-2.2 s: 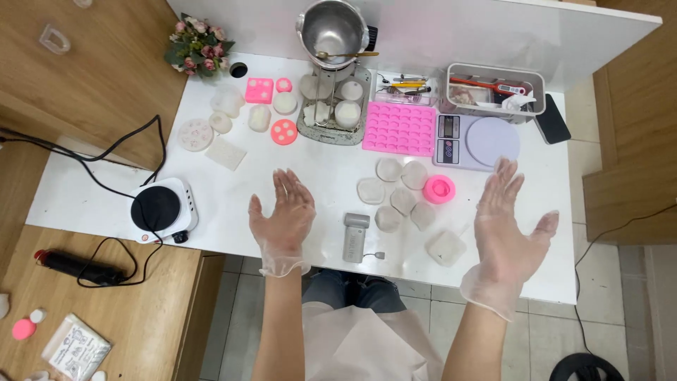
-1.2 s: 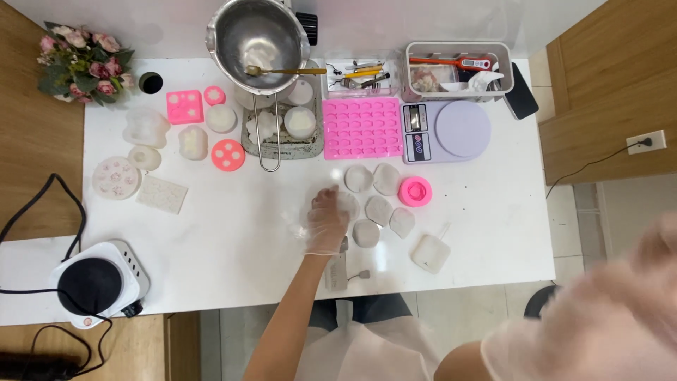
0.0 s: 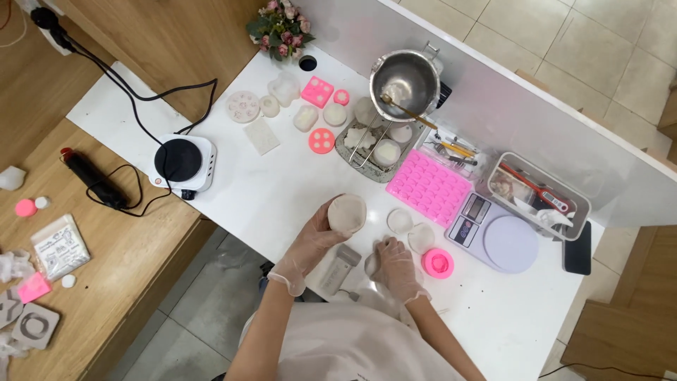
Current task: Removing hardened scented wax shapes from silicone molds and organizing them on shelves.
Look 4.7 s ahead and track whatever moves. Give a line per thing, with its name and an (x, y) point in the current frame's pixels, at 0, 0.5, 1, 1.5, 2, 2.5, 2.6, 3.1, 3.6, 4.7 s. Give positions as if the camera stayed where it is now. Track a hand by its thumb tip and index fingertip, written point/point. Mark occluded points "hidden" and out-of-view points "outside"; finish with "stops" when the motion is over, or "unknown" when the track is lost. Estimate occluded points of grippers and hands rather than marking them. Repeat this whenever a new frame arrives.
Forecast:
large white silicone mold base: (347, 214) (232, 207) (208, 204) (223, 186) outside outside outside outside outside outside
round white silicone mold lid: (373, 266) (373, 262) (371, 262) (319, 222) (119, 120) outside outside outside outside hidden
left hand: (353, 238)/(341, 196) (238, 227)/(236, 194) (210, 226)/(219, 193) (227, 209)/(240, 169) (58, 190)/outside outside outside outside outside outside
right hand: (373, 276)/(379, 246) (374, 274)/(383, 250) (366, 279)/(380, 258) (342, 225)/(346, 214) (172, 145)/(177, 99) outside outside outside outside outside

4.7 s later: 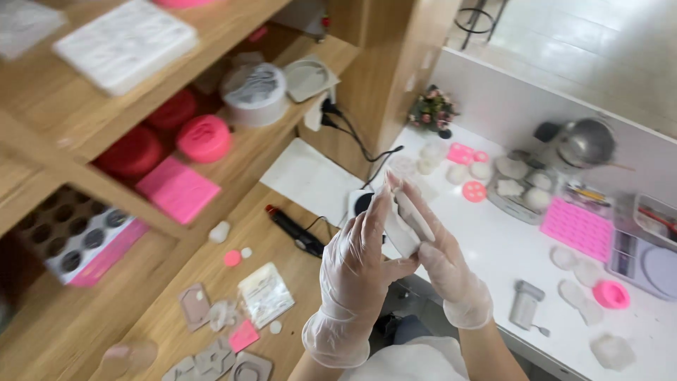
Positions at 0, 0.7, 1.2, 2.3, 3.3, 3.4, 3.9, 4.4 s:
large white silicone mold base: (398, 233) (528, 232) (551, 223) (573, 224) (592, 206) (594, 205) (612, 196) (607, 181)
round white silicone mold lid: (415, 217) (566, 240) (586, 229) hidden hidden hidden hidden hidden
large white silicone mold lid: (588, 272) (588, 272) (588, 272) (623, 243) (594, 214) (600, 211) (623, 196) (621, 190)
left hand: (410, 259)/(389, 189) (536, 250)/(522, 217) (559, 240)/(543, 209) (583, 245)/(560, 206) (578, 237)/(597, 180) (591, 235)/(595, 176) (619, 225)/(605, 173) (624, 210)/(604, 158)
right hand: (417, 249)/(397, 187) (532, 255)/(528, 257) (555, 261)/(566, 257) (607, 237)/(642, 237) (584, 238)/(611, 216) (597, 234)/(619, 204) outside/(610, 183) (602, 201)/(635, 160)

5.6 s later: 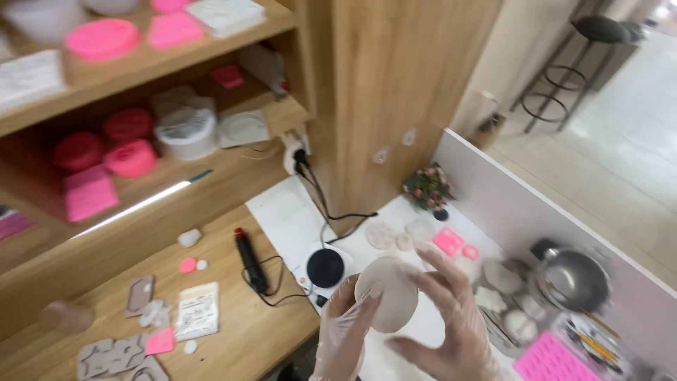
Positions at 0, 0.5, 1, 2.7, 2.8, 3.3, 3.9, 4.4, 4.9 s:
large white silicone mold base: (381, 296) (250, 252) (172, 231) hidden hidden hidden hidden hidden hidden
large white silicone mold lid: (387, 293) (258, 248) (180, 226) hidden hidden hidden hidden hidden hidden
left hand: (375, 297)/(374, 273) (238, 270)/(230, 249) (191, 234)/(190, 217) (297, 245)/(308, 242) (300, 255)/(315, 257) (453, 374)/outside outside outside outside/(453, 370)
right hand: (387, 341)/(407, 275) (276, 282)/(290, 235) (180, 255)/(152, 231) outside (532, 243)/(532, 186) outside outside outside outside

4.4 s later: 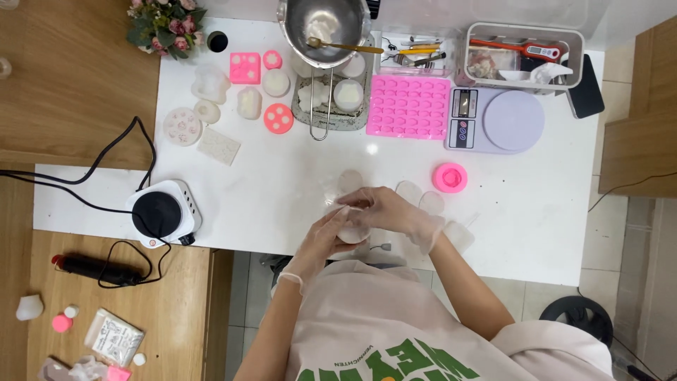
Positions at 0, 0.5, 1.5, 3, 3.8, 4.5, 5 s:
round white silicone mold lid: (350, 182) (352, 182) (96, 248) (75, 313) (112, 279) (323, 221) (396, 237)
round white silicone mold base: (352, 226) (292, 231) (113, 251) (78, 317) (122, 296) (318, 227) (394, 247)
left hand: (348, 207)/(348, 206) (295, 235)/(283, 215) (81, 253)/(86, 214) (26, 280)/(53, 269) (64, 276)/(111, 228) (331, 235)/(318, 189) (383, 261)/(395, 226)
right hand: (356, 221)/(344, 201) (347, 192)/(364, 175) (117, 253)/(81, 252) (87, 359)/(30, 295) (81, 331)/(79, 267) (313, 250)/(326, 219) (373, 257)/(392, 224)

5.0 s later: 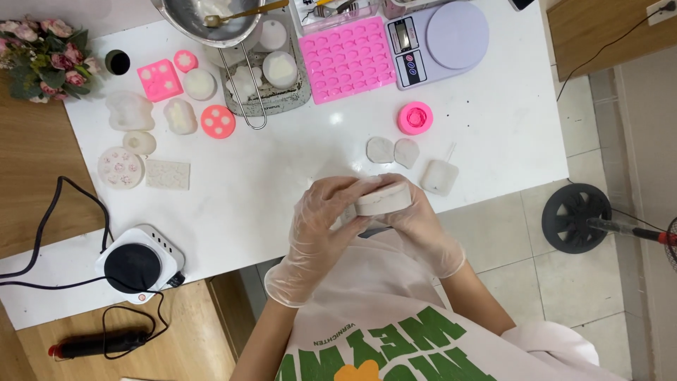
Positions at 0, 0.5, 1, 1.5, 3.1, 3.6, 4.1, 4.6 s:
round white silicone mold lid: (382, 192) (365, 193) (184, 270) outside hidden hidden hidden hidden
round white silicone mold base: (384, 202) (368, 205) (203, 270) outside hidden hidden hidden hidden
left hand: (377, 221)/(376, 180) (357, 224)/(349, 189) (193, 332)/(123, 322) outside unknown
right hand: (367, 220)/(374, 180) (365, 216)/(370, 176) (246, 267)/(204, 253) outside unknown

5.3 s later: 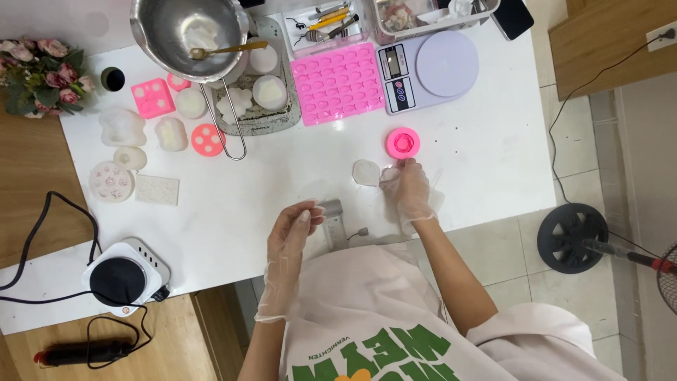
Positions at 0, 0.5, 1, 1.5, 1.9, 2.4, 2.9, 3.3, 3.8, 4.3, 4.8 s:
small white silicone mold lid: (390, 179) (386, 201) (431, 177) (401, 148) (308, 179) (244, 244) (208, 298) (145, 357) outside outside outside
small white silicone mold base: (366, 173) (366, 173) (361, 178) (309, 157) (271, 207) (174, 298) (178, 313) outside outside outside hidden
left hand: (307, 212)/(313, 204) (355, 204)/(346, 193) (375, 178)/(357, 171) (324, 164)/(315, 150) (239, 202)/(283, 184) (207, 327)/(161, 259) (175, 347)/(111, 329) outside outside outside outside
right hand: (395, 182)/(402, 166) (379, 183)/(376, 184) (460, 163)/(433, 165) (407, 141)/(397, 114) (316, 184)/(319, 159) (240, 248)/(229, 220) (214, 288)/(214, 278) (154, 368)/(132, 340) outside outside unknown

